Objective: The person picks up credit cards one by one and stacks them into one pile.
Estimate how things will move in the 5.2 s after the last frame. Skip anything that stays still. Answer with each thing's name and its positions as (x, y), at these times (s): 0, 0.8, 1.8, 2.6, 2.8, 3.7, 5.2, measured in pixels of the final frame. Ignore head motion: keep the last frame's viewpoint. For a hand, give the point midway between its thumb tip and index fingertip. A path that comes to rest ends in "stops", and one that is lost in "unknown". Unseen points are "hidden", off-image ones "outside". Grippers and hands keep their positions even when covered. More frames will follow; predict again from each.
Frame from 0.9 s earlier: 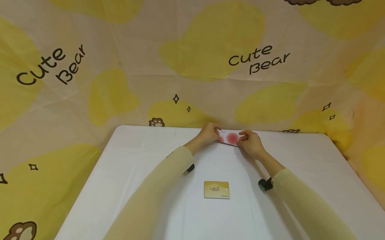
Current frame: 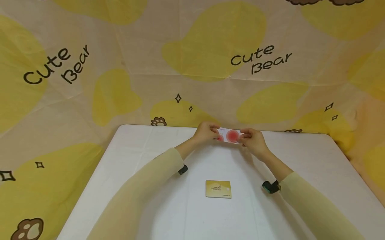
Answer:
white card with red circles: (229, 135) (224, 140) (221, 151) (220, 160) (220, 163) (219, 180) (219, 188)
left hand: (218, 133) (212, 139) (209, 149) (207, 158) (207, 160) (205, 177) (207, 186)
right hand: (237, 136) (233, 141) (231, 149) (230, 158) (229, 160) (227, 177) (225, 186)

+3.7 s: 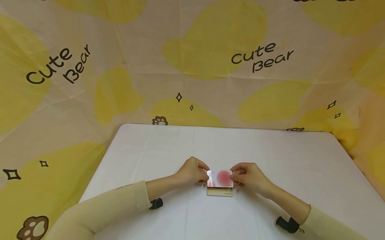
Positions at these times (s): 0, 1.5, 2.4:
white card with red circles: (220, 179) (220, 187) (219, 187)
left hand: (206, 176) (207, 184) (207, 184)
right hand: (228, 176) (226, 185) (226, 185)

